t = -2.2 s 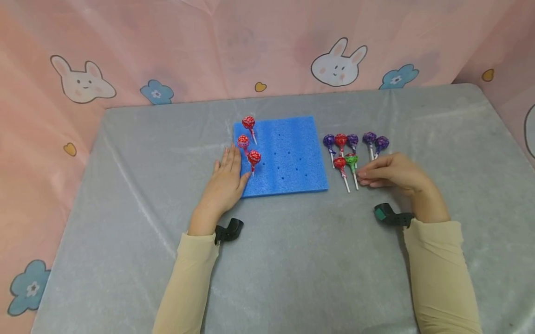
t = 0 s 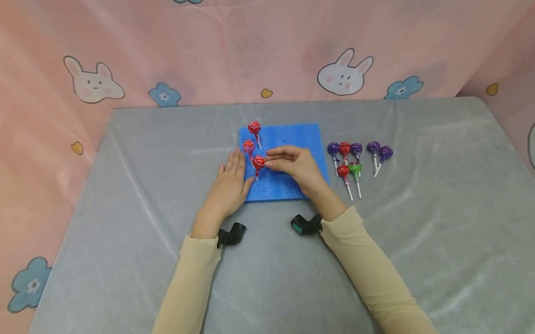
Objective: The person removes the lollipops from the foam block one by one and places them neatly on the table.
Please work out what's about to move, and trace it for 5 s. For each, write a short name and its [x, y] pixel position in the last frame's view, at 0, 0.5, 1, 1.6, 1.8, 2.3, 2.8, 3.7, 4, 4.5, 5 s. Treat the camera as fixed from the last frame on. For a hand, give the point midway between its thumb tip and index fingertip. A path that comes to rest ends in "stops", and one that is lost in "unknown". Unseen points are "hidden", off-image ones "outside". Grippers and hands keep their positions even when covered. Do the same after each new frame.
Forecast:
red lollipop: [258, 165] [259, 166] [256, 168] [259, 168] [260, 168] [262, 165] [270, 159] [293, 160] [304, 161] [323, 161] [342, 158]
right hand: [274, 159] [268, 169] [265, 173] [266, 172] [266, 171] [268, 169] [275, 164] [297, 166] [306, 168] [325, 166] [344, 165]

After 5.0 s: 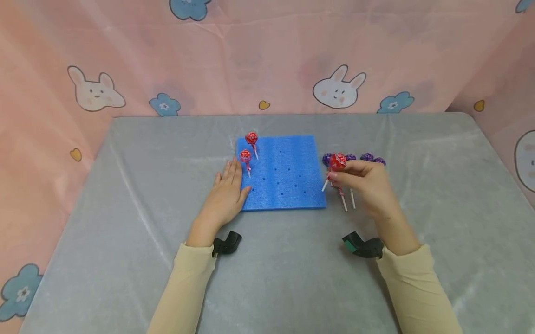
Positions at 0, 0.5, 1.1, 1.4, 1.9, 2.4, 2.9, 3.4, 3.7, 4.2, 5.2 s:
red lollipop: [335, 167] [357, 165] [370, 169] [366, 174] [362, 180] stops
right hand: [337, 174] [359, 173] [372, 177] [370, 181] [366, 185] [365, 188] [370, 188] [375, 183] [365, 178] [339, 165] [283, 154]

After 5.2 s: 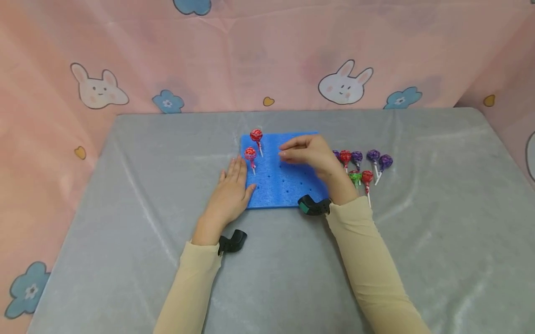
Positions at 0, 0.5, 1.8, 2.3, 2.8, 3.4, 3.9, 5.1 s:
red lollipop: [257, 139] [257, 139] [258, 139] [261, 138] [263, 137] [265, 134] [271, 137] [337, 155]
right hand: [289, 151] [274, 144] [267, 147] [268, 146] [270, 144] [271, 143] [277, 146] [339, 164]

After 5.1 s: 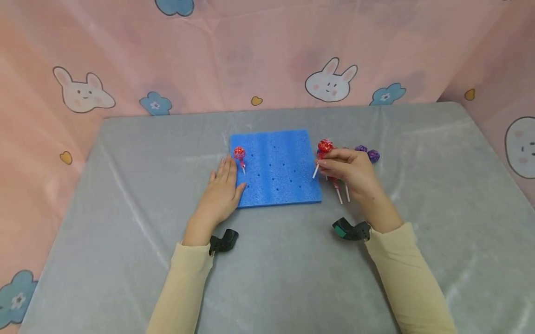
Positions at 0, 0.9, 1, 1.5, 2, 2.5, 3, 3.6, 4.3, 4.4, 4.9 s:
red lollipop: [324, 151] [367, 160] [372, 162] [373, 169] [365, 173] [366, 178] [365, 178] [357, 186] stops
right hand: [326, 161] [378, 171] [381, 172] [380, 177] [374, 181] [373, 185] [373, 186] [379, 184] [359, 172] [354, 172] [325, 172]

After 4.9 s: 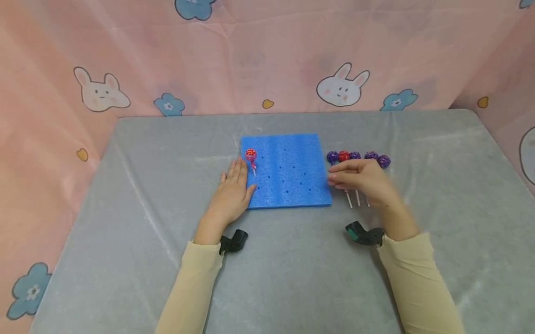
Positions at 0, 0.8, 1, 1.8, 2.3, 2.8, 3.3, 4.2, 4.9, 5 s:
pink lollipop: [252, 159] [252, 159] [252, 159] [252, 159] [251, 159] [253, 158] [256, 156] [261, 150] [281, 148] [284, 149]
right hand: [336, 175] [293, 167] [281, 166] [265, 163] [262, 164] [261, 165] [263, 163] [268, 158] [287, 156] [289, 156]

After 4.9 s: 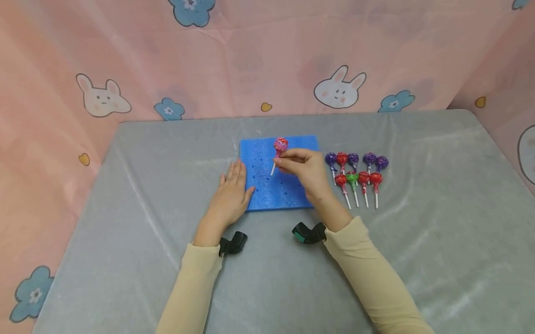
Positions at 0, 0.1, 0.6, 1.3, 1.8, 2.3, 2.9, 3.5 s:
pink lollipop: [279, 150] [282, 151] [304, 156] [345, 165] [366, 164] [386, 165] [391, 178] [386, 184]
right hand: [285, 158] [287, 158] [309, 165] [348, 174] [368, 173] [388, 174] [396, 185] [391, 190]

